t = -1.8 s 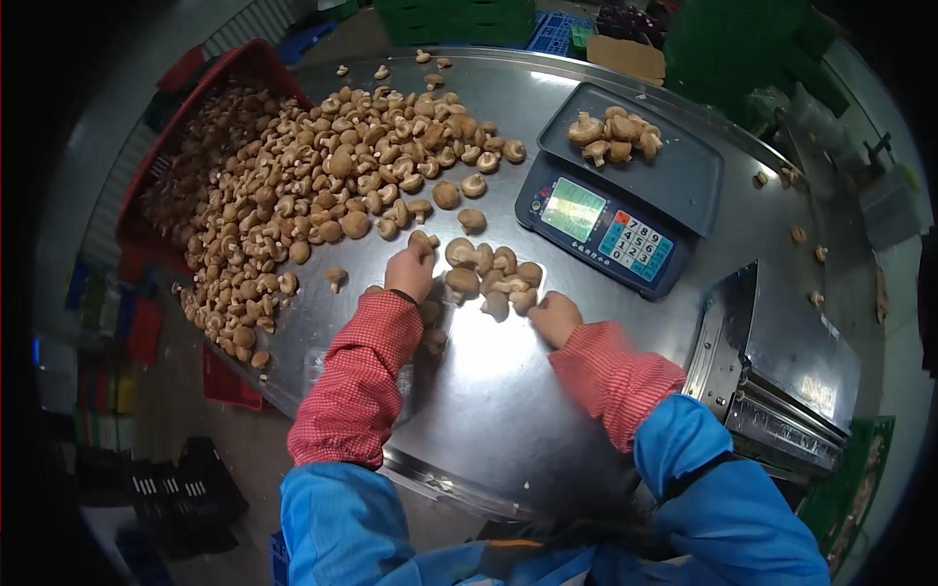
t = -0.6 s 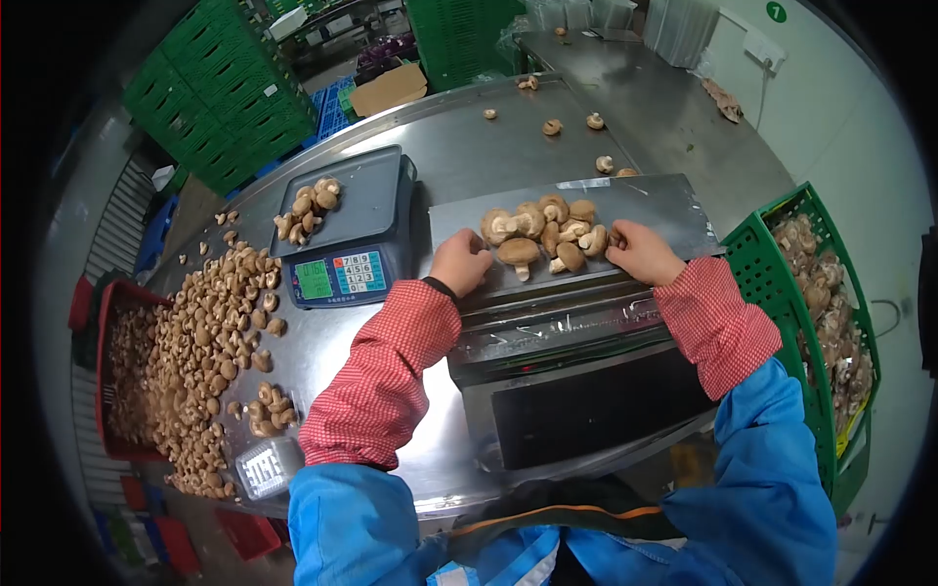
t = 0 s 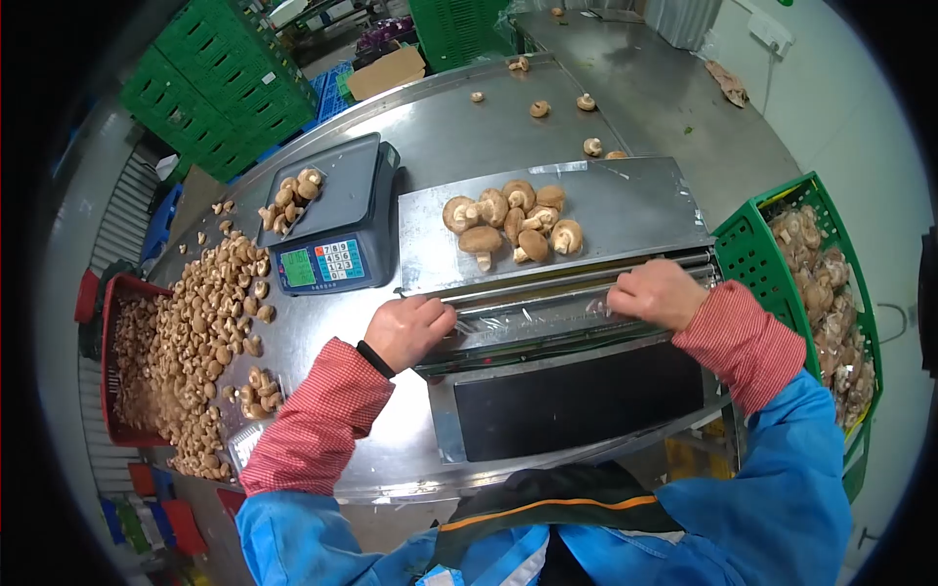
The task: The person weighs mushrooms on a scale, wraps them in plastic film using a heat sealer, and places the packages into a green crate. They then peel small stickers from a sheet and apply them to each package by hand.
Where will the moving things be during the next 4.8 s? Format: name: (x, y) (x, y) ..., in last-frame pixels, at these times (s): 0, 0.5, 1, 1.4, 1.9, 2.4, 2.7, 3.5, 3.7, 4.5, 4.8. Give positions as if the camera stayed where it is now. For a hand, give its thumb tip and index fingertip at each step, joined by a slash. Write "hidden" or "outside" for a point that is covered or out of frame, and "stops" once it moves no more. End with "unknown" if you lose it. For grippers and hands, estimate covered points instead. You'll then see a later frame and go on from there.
clear tray of mushrooms: (513, 224) (513, 224) (521, 240) (535, 266) (546, 411) (550, 415) (562, 445) (542, 467) (543, 465) (551, 479) (547, 538)
piece of clear plastic film: (531, 312) (497, 172) (517, 240) (528, 269) (541, 408) (549, 409) (559, 445) (545, 467) (548, 464) (554, 477) (547, 535)
left hand: (435, 328)/(452, 308) (381, 133)/(393, 132) (443, 221)/(443, 225) (447, 239)/(453, 254) (466, 398)/(468, 400) (464, 421)/(470, 433) (415, 462)/(423, 470) (403, 464)/(416, 469) (411, 459)/(424, 467) (519, 486)/(522, 485) (521, 541)/(519, 522)
right hand: (628, 304)/(618, 298) (596, 96)/(597, 102) (558, 189)/(562, 198) (569, 199)/(574, 220) (604, 364)/(607, 372) (654, 374)/(655, 385) (680, 394)/(680, 415) (679, 409)/(677, 431) (681, 404)/(676, 426) (582, 484)/(565, 475) (527, 528)/(516, 521)

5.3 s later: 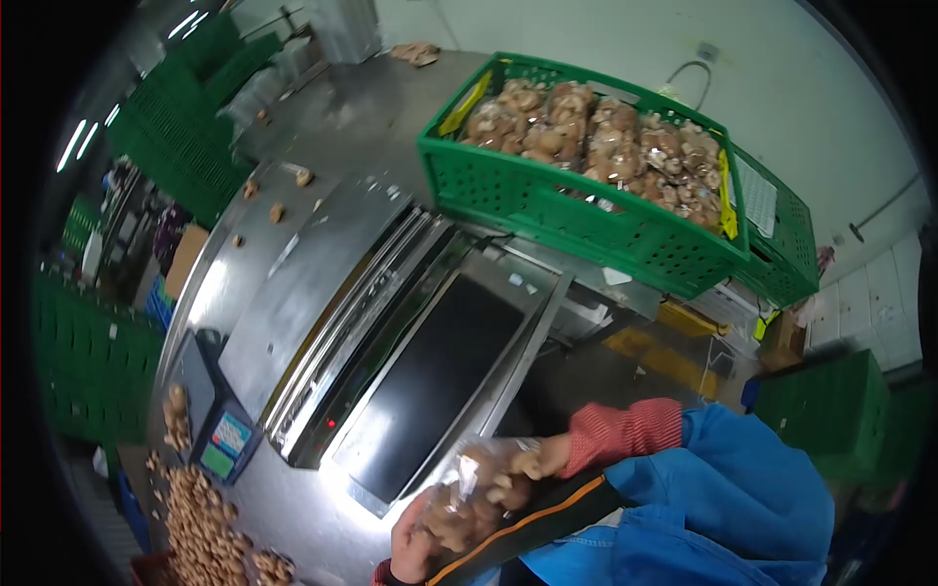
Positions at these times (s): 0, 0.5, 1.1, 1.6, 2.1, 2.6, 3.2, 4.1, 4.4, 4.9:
clear tray of mushrooms: (481, 494) (627, 266) (674, 199) hidden hidden hidden hidden hidden hidden hidden
clear tray of mushrooms: (273, 567) (273, 567) (273, 567) (273, 567) (273, 567) (274, 565) (222, 412) (275, 312) stops
piece of clear plastic film: (481, 494) (637, 257) (681, 190) hidden hidden hidden hidden hidden hidden hidden
piece of clear plastic film: hidden hidden hidden hidden hidden hidden hidden (309, 362) (295, 359) (240, 287)
left hand: (423, 533)/(440, 494) (565, 260)/(576, 249) (601, 250)/(609, 247) (376, 450)/(384, 438) outside (277, 585)/(277, 580) (215, 458)/(213, 450) (266, 442)/(260, 421) (260, 425)/(258, 425) (186, 311)/(190, 310)
right hand: (524, 487)/(490, 488) (703, 243)/(657, 222) (701, 159)/(693, 167) (568, 172)/(565, 164) (272, 549)/(278, 543) (267, 542)/(271, 540) (230, 363)/(238, 359) (374, 254)/(351, 256) (355, 288)/(352, 284) (260, 203)/(266, 204)

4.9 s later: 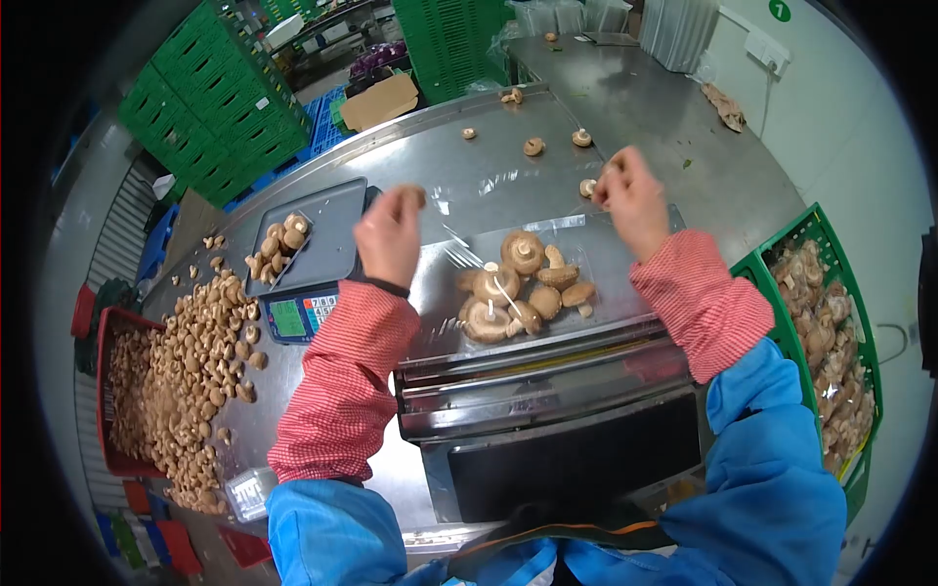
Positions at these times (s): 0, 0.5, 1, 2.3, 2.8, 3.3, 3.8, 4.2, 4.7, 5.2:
clear tray of mushrooms: (523, 287) (523, 300) (539, 376) (550, 530) (557, 530) outside (660, 543) (844, 499) (836, 472) (831, 464)
piece of clear plastic film: (513, 234) (519, 289) (533, 375) (550, 531) (557, 529) outside (657, 540) (842, 497) (835, 472) (831, 464)
left hand: (413, 195)/(417, 195) (450, 278)/(450, 282) (448, 360)/(456, 371) (414, 532)/(417, 541) (545, 556)/(554, 537) outside/(520, 574) (617, 557)/(627, 533) (846, 482)/(864, 463) (817, 465)/(849, 434) (814, 458)/(848, 433)
right hand: (607, 171)/(609, 177) (573, 250)/(574, 242) (607, 314)/(604, 314) (688, 485)/(685, 499) (583, 524)/(569, 526) outside (699, 563)/(710, 528) (871, 505)/(869, 494) (863, 470)/(863, 480) (827, 492)/(842, 493)

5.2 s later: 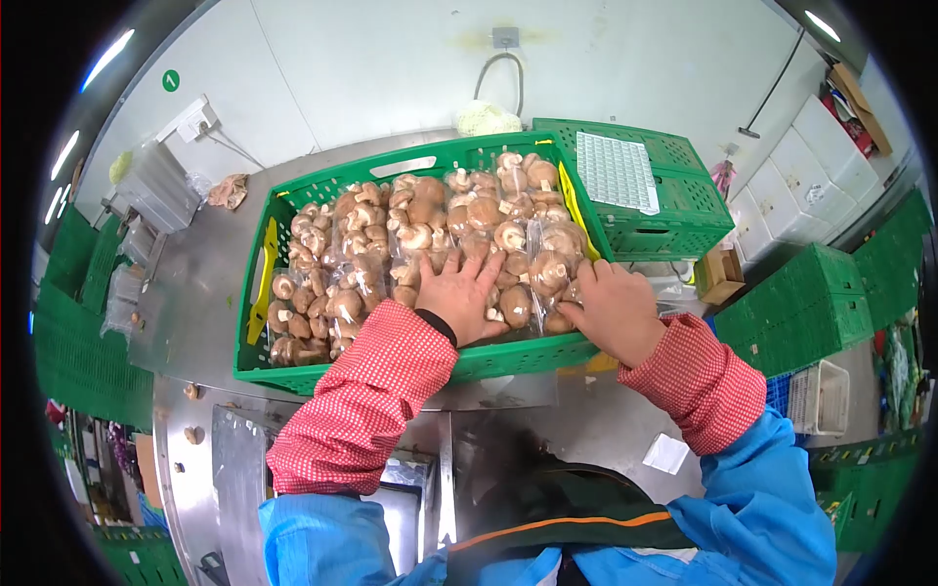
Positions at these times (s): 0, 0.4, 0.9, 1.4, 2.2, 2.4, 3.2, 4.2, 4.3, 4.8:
clear tray of mushrooms: (539, 278) (539, 278) (562, 267) stops
piece of clear plastic film: (539, 278) (539, 278) (562, 267) stops
sheet of small stickers: (617, 171) (617, 171) (617, 171) (626, 172) (719, 379) (694, 409) (654, 386) (585, 380) (584, 379) (594, 375)
small green and white sticker: hidden hidden hidden hidden hidden hidden hidden (638, 221) (631, 234) (599, 195)
left hand: (500, 327)/(499, 251) (498, 327)/(495, 252) (512, 279)/(507, 243) (672, 290)/(672, 276) (666, 406)/(607, 337) (641, 417)/(633, 391) (618, 368)/(610, 360) (531, 384)/(526, 374) (527, 381)/(521, 374) (542, 383)/(538, 376)
right hand: (565, 312)/(589, 274) (551, 293)/(541, 246) (626, 202)/(627, 170) (661, 179)/(662, 175) (770, 354)/(772, 341) (749, 370)/(749, 358) (713, 335)/(705, 323) (638, 207)/(632, 204) (630, 228)/(620, 220) (604, 187)/(586, 179)

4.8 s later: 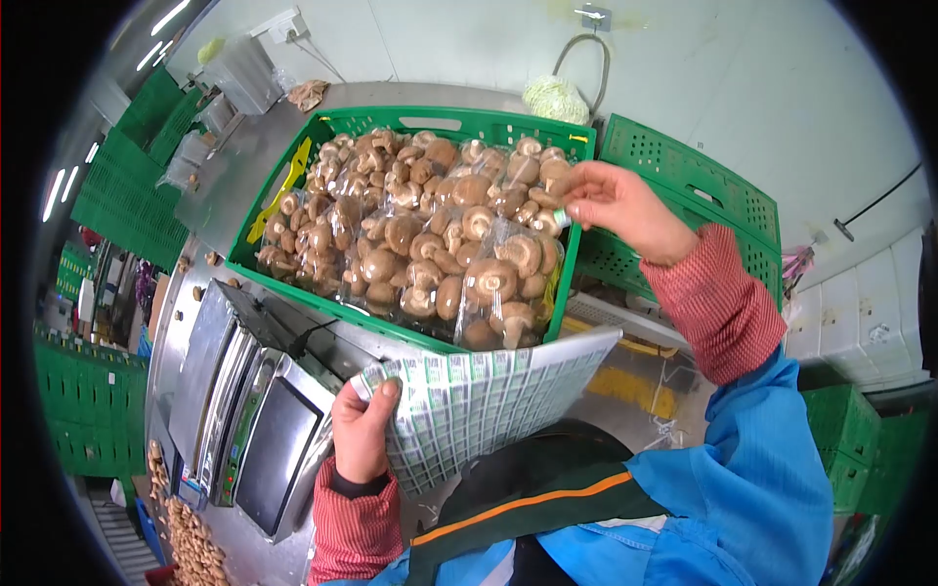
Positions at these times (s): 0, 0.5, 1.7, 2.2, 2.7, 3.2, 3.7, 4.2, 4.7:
sheet of small stickers: (481, 406) (487, 384) (335, 406) (323, 318) (325, 299) (335, 288) (300, 285) (282, 270) (267, 259)
small green and white sticker: hidden hidden (391, 343) (443, 217) (476, 151) stops
small green and white sticker: hidden hidden hidden hidden (364, 255) (401, 182) (425, 141) stops
small green and white sticker: hidden hidden hidden hidden hidden hidden (327, 248) (368, 137) (369, 137)
left hand: (392, 385)/(397, 377) (394, 382)/(397, 376) (296, 349)/(301, 342) (267, 299)/(265, 305) (282, 280)/(282, 281) (279, 282)/(277, 286) (272, 271)/(272, 274) (256, 257)/(257, 259) (252, 250)/(251, 252)
right hand: (570, 211)/(555, 195) (539, 147)/(530, 138) (401, 356)/(394, 351) (481, 143)/(493, 134) (376, 255)/(374, 241) (433, 139)/(443, 131) (326, 245)/(332, 231) (364, 131)/(374, 126) (279, 224)/(289, 218)

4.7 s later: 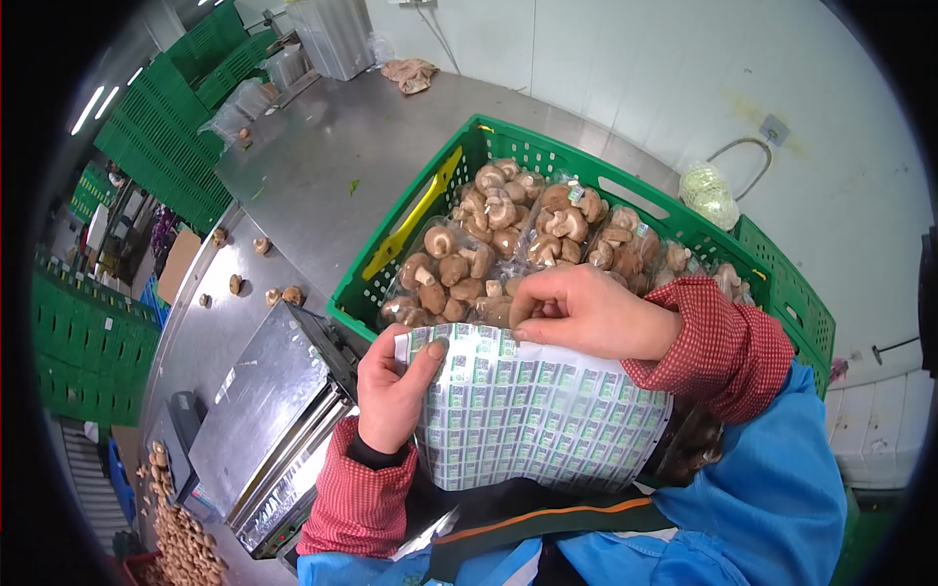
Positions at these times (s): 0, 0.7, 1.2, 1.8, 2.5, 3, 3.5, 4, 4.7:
sheet of small stickers: (531, 410) (528, 400) (514, 419) (499, 452) (552, 470) (580, 495) (605, 486) (610, 488) (654, 515)
small green and white sticker: (509, 341) (514, 174) (525, 183) (525, 183) (525, 183) hidden hidden hidden hidden
small green and white sticker: hidden hidden (468, 349) (464, 298) (461, 253) stops
small green and white sticker: hidden hidden hidden hidden hidden (499, 448) (631, 345) (642, 351) (657, 360)
left hand: (439, 346)/(433, 346) (424, 347)/(421, 330) (428, 358)/(430, 354) (402, 405)/(403, 402) (464, 416)/(468, 408) (469, 405)/(499, 402) (492, 409)/(521, 416) (505, 409)/(530, 418) (579, 415)/(583, 440)
right hand: (524, 337)/(525, 322) (517, 168)/(528, 160) (483, 350)/(494, 331) (443, 297)/(454, 278) (535, 283)/(551, 276) (517, 424)/(518, 405) (633, 334)/(639, 328) (610, 338)/(620, 313) (666, 457)/(675, 450)

